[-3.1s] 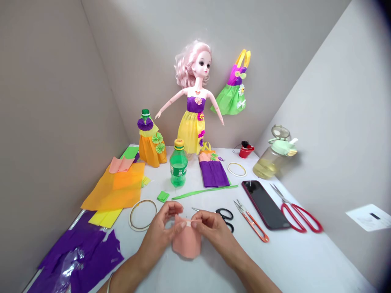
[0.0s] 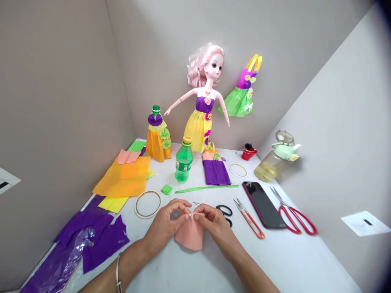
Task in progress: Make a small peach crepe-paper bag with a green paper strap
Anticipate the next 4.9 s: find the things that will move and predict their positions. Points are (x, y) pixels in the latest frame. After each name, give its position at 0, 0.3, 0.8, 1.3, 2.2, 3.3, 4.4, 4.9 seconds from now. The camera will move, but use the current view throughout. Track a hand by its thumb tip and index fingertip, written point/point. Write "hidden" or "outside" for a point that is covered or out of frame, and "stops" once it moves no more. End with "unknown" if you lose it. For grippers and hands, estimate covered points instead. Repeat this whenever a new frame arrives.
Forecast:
left hand: (190, 214)/(190, 218) (188, 213)/(188, 217) (178, 200)/(177, 201) (178, 200)/(182, 202) (190, 216)/(188, 200) (187, 211)/(184, 212) (188, 215)/(189, 218) (187, 214)/(189, 219)

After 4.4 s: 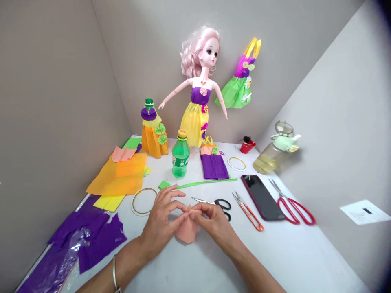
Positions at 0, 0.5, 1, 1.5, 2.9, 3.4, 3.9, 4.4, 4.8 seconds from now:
peach crepe-paper bag body: (187, 226) (187, 226) (186, 225) (188, 241) (187, 237) stops
long green paper strip: (205, 182) (205, 182) (205, 182) (205, 182) (208, 191) (203, 186) (197, 181) (199, 182) (200, 184)
left hand: (186, 211)/(187, 214) (185, 210)/(186, 215) (184, 208)/(183, 212) (167, 196)/(171, 197) (187, 203)/(186, 209) (190, 213)/(188, 213) (181, 211)/(187, 213) (183, 213)/(189, 215) (189, 211)/(187, 213)
right hand: (190, 212)/(190, 220) (191, 213)/(189, 218) (192, 210)/(192, 217) (190, 224)/(191, 228) (193, 213)/(190, 215) (194, 208)/(195, 212) (192, 206)/(193, 217) stops

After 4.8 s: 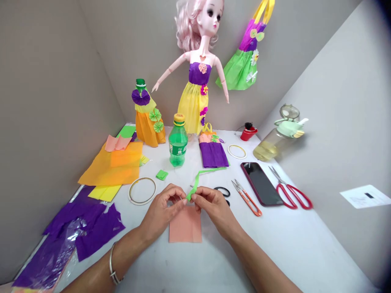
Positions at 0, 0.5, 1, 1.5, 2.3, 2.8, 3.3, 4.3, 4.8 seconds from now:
long green paper strip: (199, 173) (198, 179) (185, 176) (183, 173) (184, 173) stops
left hand: (187, 199)/(186, 202) (188, 197)/(192, 196) (186, 196)/(182, 197) (180, 201)/(181, 192) (179, 202)/(182, 194) (179, 203)/(181, 195) (178, 202)/(181, 196) (177, 203)/(180, 196) (176, 200)/(179, 192)
right hand: (191, 196)/(193, 204) (189, 204)/(188, 207) (188, 202)/(188, 208) (190, 205)/(188, 211) (189, 206)/(188, 211) (189, 206)/(188, 212) (191, 207)/(191, 208) (190, 206)/(187, 212) (190, 208)/(186, 214)

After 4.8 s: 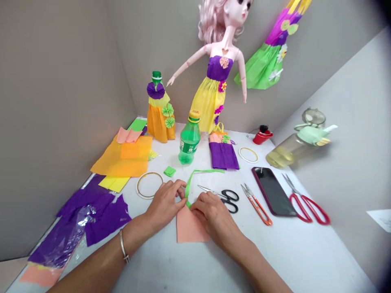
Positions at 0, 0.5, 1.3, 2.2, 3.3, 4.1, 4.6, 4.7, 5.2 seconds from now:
thin white tape roll with yellow core: (150, 186) (150, 186) (150, 186) (163, 181) (201, 190) (206, 202) (203, 198) stops
left hand: (182, 198)/(186, 191) (180, 198)/(186, 180) (152, 169)/(154, 172) (157, 190)/(159, 191) (186, 188)/(189, 193) (189, 195)/(199, 202) (185, 193)/(191, 194) (186, 194)/(192, 195) (181, 197)/(182, 199)
right hand: (197, 207)/(192, 213) (204, 205)/(198, 210) (217, 187)/(218, 190) (213, 191)/(213, 196) (211, 188)/(207, 195) (219, 197)/(210, 201) (226, 195)/(218, 206) (227, 192)/(220, 205) (224, 191)/(221, 204)

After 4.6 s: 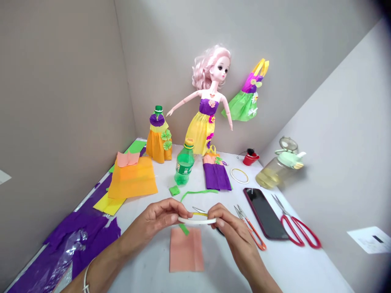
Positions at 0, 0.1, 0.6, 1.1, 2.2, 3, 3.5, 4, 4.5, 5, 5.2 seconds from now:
thin white tape roll with yellow core: (197, 219) (198, 218) (197, 219) (200, 216) (197, 213) (187, 195) (190, 199) (196, 207) (196, 208) (179, 188) (152, 185)
black-handled scissors: (208, 216) (208, 216) (208, 216) (208, 216) hidden (220, 225) (200, 233) (200, 231) (199, 231) (202, 233) (205, 230)
left hand: (180, 214)/(186, 215) (181, 215)/(187, 216) (177, 218)/(178, 220) (179, 220)/(177, 223) (179, 216)/(177, 218) (170, 197)/(168, 200) (174, 203)/(171, 206) (179, 211)/(176, 214) (180, 212)/(178, 215) (168, 201)/(170, 199) (158, 197)/(158, 193)
right hand: (217, 216)/(211, 228) (218, 213)/(213, 226) (216, 212)/(213, 226) (218, 208)/(214, 224) (218, 206)/(210, 211) (234, 235)/(221, 221) (214, 252)/(190, 241) (205, 237)/(191, 236) (206, 243)/(190, 237) (221, 258)/(194, 244) (220, 250)/(196, 239)

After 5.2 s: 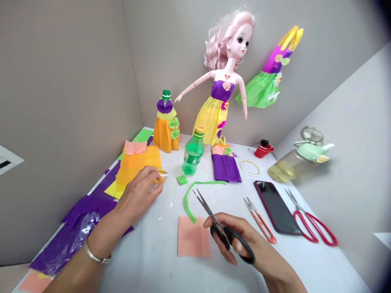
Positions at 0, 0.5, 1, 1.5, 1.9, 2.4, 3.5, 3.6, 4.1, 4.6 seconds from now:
black-handled scissors: (215, 221) (211, 225) (207, 229) (211, 222) (225, 211) (226, 208) stops
left hand: (165, 186)/(166, 181) (185, 198)/(190, 190) (186, 205)/(184, 204) (181, 196)/(179, 199) (186, 201)/(186, 204) (189, 213)/(197, 219) (189, 216)/(190, 216) (188, 217)/(190, 216) (188, 218)/(189, 216) (188, 214)/(191, 217)
right hand: (234, 244)/(205, 229) (226, 244)/(200, 232) (224, 249)/(198, 238) (219, 237)/(205, 224) (234, 216)/(229, 214) (199, 212)/(201, 222) (201, 220)/(198, 226) stops

